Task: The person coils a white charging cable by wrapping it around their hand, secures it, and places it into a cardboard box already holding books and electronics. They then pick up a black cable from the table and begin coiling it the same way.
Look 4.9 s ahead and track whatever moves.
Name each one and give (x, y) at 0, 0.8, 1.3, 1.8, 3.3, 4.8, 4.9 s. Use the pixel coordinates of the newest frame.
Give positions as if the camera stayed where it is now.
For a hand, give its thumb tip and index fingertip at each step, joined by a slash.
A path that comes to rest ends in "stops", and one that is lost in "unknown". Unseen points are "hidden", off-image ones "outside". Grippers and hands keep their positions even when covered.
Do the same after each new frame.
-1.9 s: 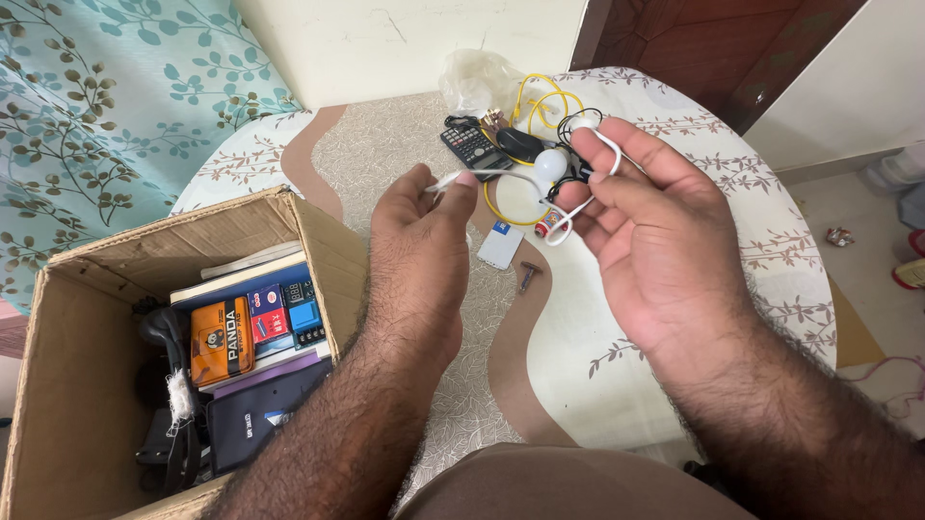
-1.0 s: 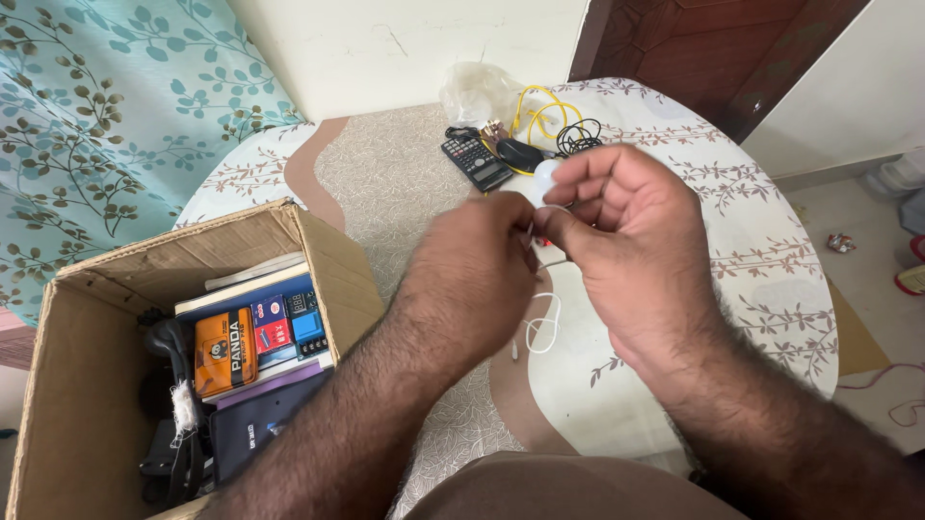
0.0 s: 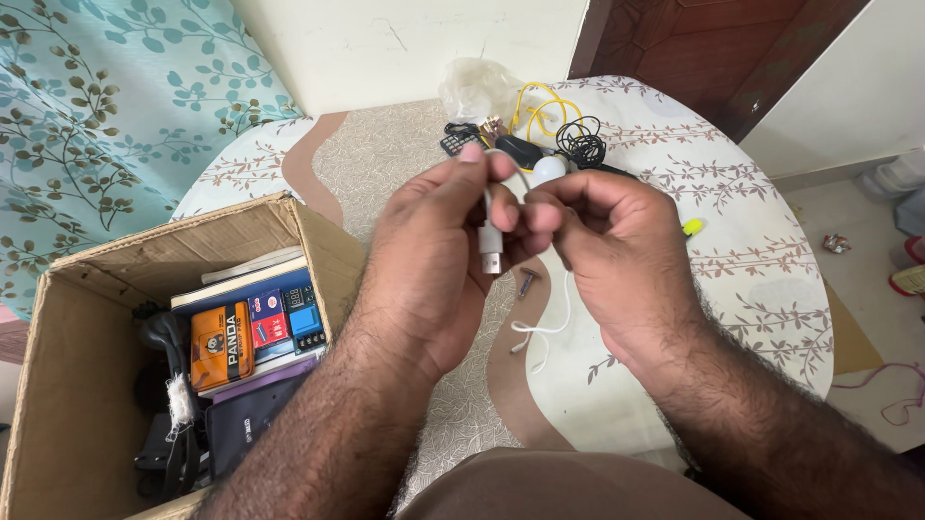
white charging cable: (523, 195) (513, 231) (462, 226) (495, 173) (477, 184) (537, 200) (531, 211)
left hand: (463, 149)/(509, 175) (495, 128)/(550, 175) (421, 103)/(457, 81) (359, 110)/(365, 121) (474, 106)/(511, 86) (534, 208)/(559, 236) (532, 222)/(557, 246)
right hand: (536, 209)/(531, 211) (522, 234)/(509, 224) (481, 267)/(469, 274) (502, 238)/(493, 236) (487, 221)/(486, 233) (542, 179)/(550, 178) (545, 185)/(553, 182)

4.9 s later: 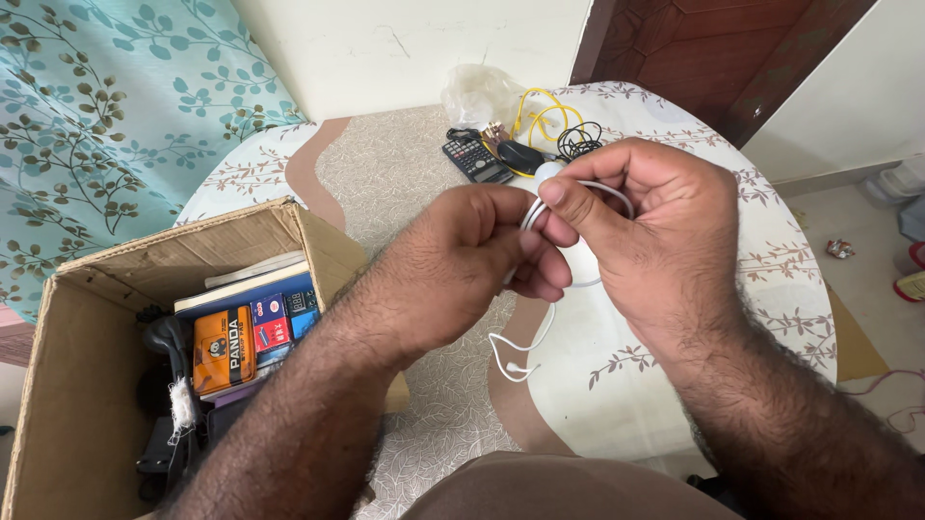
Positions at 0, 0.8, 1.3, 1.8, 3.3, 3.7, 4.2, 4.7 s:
white charging cable: (535, 214) (518, 181) (486, 143) (467, 162) (543, 178) (520, 160) (514, 173) (469, 145)
left hand: (536, 225)/(561, 249) (525, 190)/(569, 143) (496, 148)/(524, 100) (456, 136)/(472, 81) (532, 201)/(559, 231) (506, 167)/(560, 190) (489, 153)/(543, 115) (471, 159)/(463, 90)
right hand: (549, 188)/(557, 185) (531, 238)/(521, 234) (515, 217)/(504, 235) (491, 275)/(470, 243) (563, 167)/(564, 167) (556, 162)/(550, 180) (532, 216)/(514, 239) (505, 264)/(476, 254)

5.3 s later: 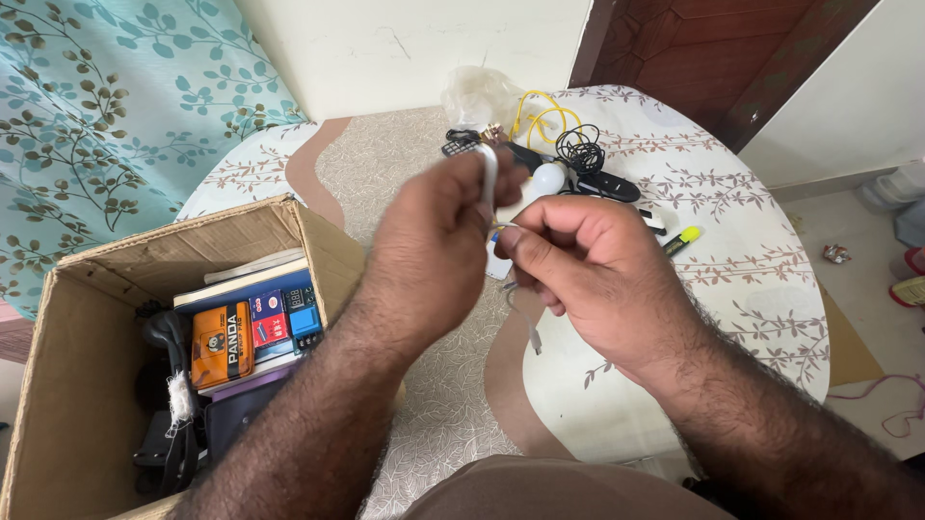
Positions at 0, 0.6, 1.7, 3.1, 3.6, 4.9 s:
white charging cable: (488, 188) (564, 224) (479, 187) (516, 209) (522, 235) (513, 296)
left hand: (481, 202)/(509, 175) (526, 236)/(528, 262) (446, 145)/(492, 144) (504, 217)/(523, 209) (522, 241)/(538, 254) (532, 254)/(547, 272)
right hand: (510, 240)/(506, 262) (536, 229)/(541, 226) (521, 218)/(509, 227) (524, 254)/(527, 239) (527, 257)/(530, 247) (535, 265)/(549, 264)

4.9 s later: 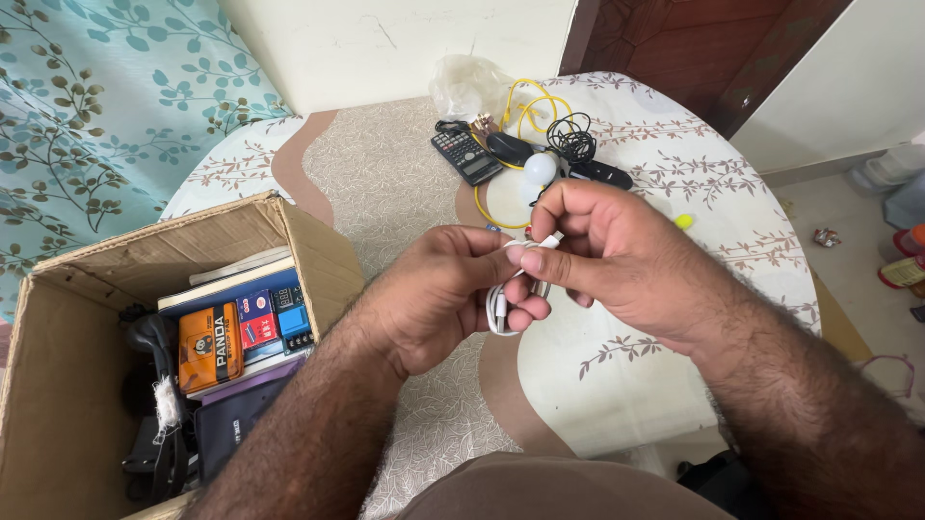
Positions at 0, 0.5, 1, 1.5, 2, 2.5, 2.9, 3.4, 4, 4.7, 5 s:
white charging cable: (506, 289) (496, 287) (515, 266) (519, 214) (516, 186) (506, 192) (505, 206) (519, 205) (501, 179) (446, 158) (452, 160)
left hand: (525, 245)/(540, 264) (516, 248)/(525, 266) (503, 244)/(504, 227) (521, 223)/(512, 202) (492, 182)/(525, 185) (494, 198)/(507, 175) (500, 225)/(501, 188) (503, 180)/(527, 206) (474, 192)/(477, 192) (414, 159)/(426, 155) (417, 159)/(436, 159)
right hand: (528, 256)/(542, 255) (518, 253)/(528, 254) (530, 237)/(546, 240) (535, 206)/(559, 204) (550, 175)/(568, 170) (537, 196)/(523, 171) (519, 212)/(510, 195) (534, 204)/(513, 187) (545, 180)/(544, 162) (502, 234)/(480, 220) (539, 209)/(505, 201)

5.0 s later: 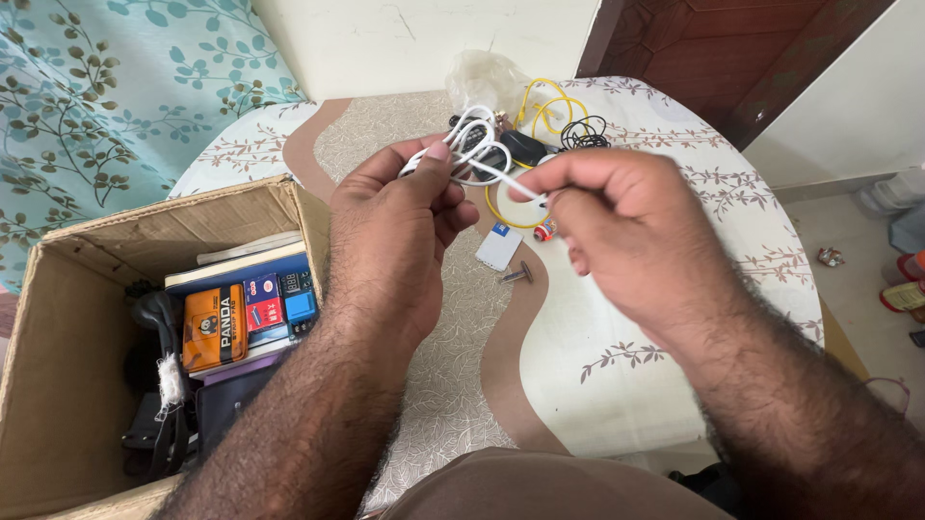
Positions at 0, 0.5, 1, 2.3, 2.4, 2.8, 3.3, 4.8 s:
white charging cable: (471, 150) (480, 155) (502, 156) (509, 142) (506, 140) (511, 141) (500, 148) (528, 186)
left hand: (437, 148)/(455, 149) (450, 154)/(464, 160) (483, 159)/(492, 155) (469, 141)/(479, 123) (466, 138)/(475, 120) (483, 148)/(488, 126) (471, 147)/(480, 127) (519, 190)/(513, 184)
right hand: (555, 203)/(521, 194) (531, 200)/(528, 201) (554, 180)/(545, 187) (568, 149)/(555, 167) (573, 152)/(560, 165) (580, 145)/(551, 139) (545, 182)/(520, 162) (540, 165)/(527, 178)

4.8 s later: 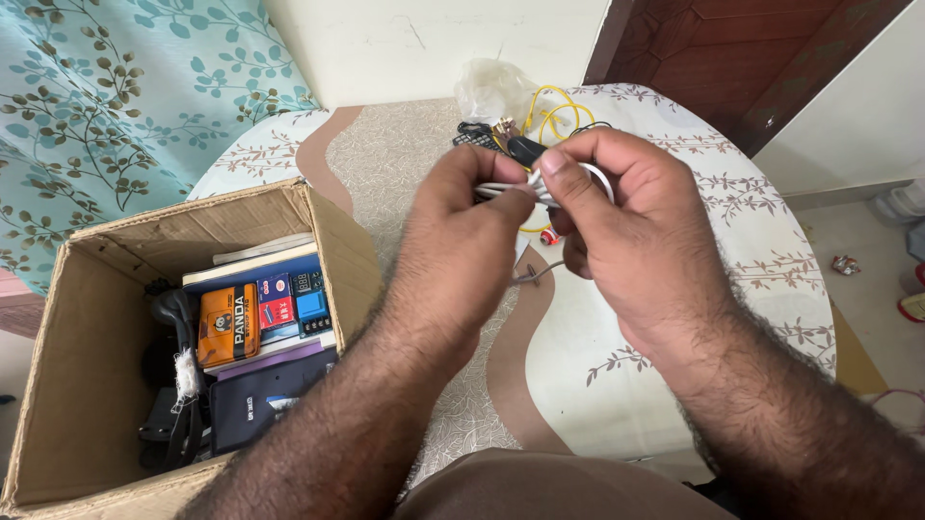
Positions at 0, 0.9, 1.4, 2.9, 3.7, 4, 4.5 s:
white charging cable: (538, 188) (553, 186) (549, 167) (497, 138) (551, 155) (528, 131) (502, 156)
left hand: (529, 192)/(523, 186) (529, 165)/(538, 180) (545, 172)/(543, 165) (490, 131)/(487, 119) (543, 154)/(542, 148) (523, 138)/(518, 131) (499, 148)/(495, 141)
right hand: (551, 167)/(538, 180) (559, 156)/(559, 168) (571, 144)/(559, 165) (511, 198)/(512, 221) (558, 169)/(545, 177) (528, 167)/(507, 220) (532, 212)/(539, 222)

